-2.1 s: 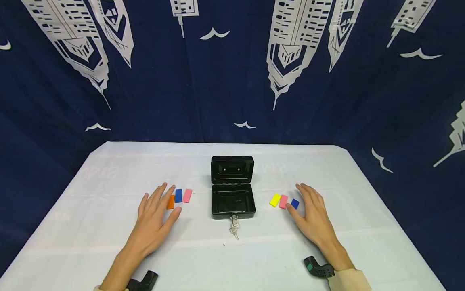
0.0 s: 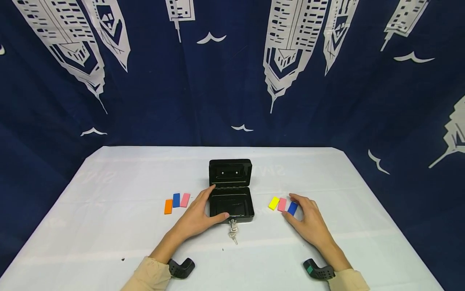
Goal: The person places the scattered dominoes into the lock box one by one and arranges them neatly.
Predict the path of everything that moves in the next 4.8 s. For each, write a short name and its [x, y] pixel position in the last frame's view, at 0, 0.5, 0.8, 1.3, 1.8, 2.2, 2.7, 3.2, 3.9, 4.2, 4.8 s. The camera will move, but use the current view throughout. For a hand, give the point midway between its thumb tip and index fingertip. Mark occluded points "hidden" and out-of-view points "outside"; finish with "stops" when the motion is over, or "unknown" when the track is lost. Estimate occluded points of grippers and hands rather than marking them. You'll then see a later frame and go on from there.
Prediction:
blue domino: [292, 209] [292, 209] [292, 209] [293, 207] [291, 204] [289, 203] [289, 203] [287, 201] [281, 191] [278, 187] [266, 179]
right hand: [292, 203] [292, 203] [293, 204] [293, 206] [293, 203] [293, 203] [291, 202] [288, 200] [284, 191] [281, 187] [269, 180]

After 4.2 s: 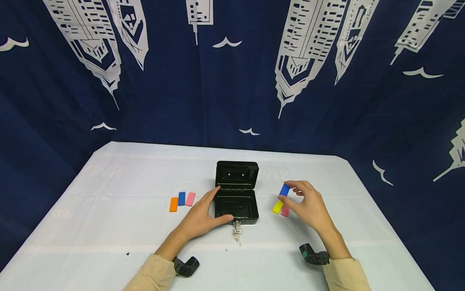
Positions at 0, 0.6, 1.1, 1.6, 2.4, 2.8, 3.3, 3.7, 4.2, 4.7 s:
blue domino: [284, 191] [274, 183] [271, 178] [262, 179] [242, 184] [234, 188] [226, 195] [221, 204] [219, 207] [220, 207]
right hand: [288, 191] [277, 184] [273, 179] [266, 181] [244, 184] [236, 189] [227, 197] [224, 204] stops

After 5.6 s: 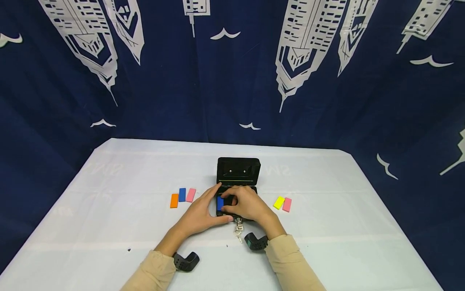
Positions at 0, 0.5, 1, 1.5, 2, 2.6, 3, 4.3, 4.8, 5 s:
right hand: [226, 203] [227, 202] [232, 200] [240, 202] [250, 199] [264, 197] [273, 198] [293, 201] [295, 205] [294, 206]

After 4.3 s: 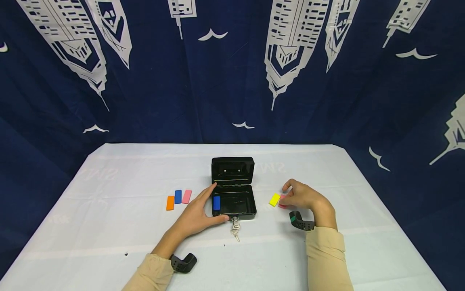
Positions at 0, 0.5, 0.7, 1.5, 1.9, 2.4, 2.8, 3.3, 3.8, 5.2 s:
pink domino: [282, 201] [282, 201] [283, 199] [284, 197] [285, 194] [283, 189] [279, 186] [275, 185] [269, 185] [247, 191]
right hand: [287, 198] [289, 202] [289, 204] [290, 201] [291, 197] [287, 192] [284, 188] [280, 186] [273, 187] [252, 192]

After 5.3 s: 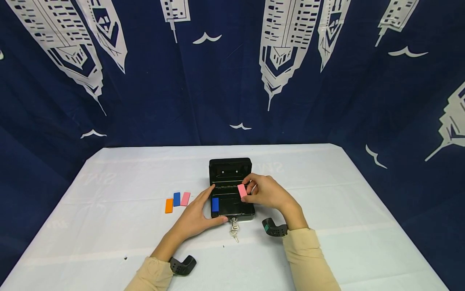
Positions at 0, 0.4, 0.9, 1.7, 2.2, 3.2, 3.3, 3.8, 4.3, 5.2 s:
pink domino: [242, 191] [237, 193] [230, 197] [224, 202] stops
right hand: [248, 193] [242, 195] [235, 199] [230, 203] [229, 205] [227, 206] [227, 206] [226, 205] [227, 206] [236, 199]

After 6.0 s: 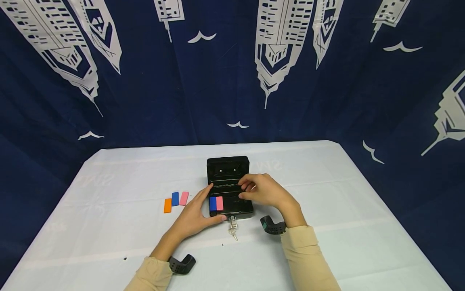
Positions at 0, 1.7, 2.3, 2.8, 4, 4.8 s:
right hand: [245, 192] [271, 189] [273, 195] [274, 198] [274, 196] [273, 190]

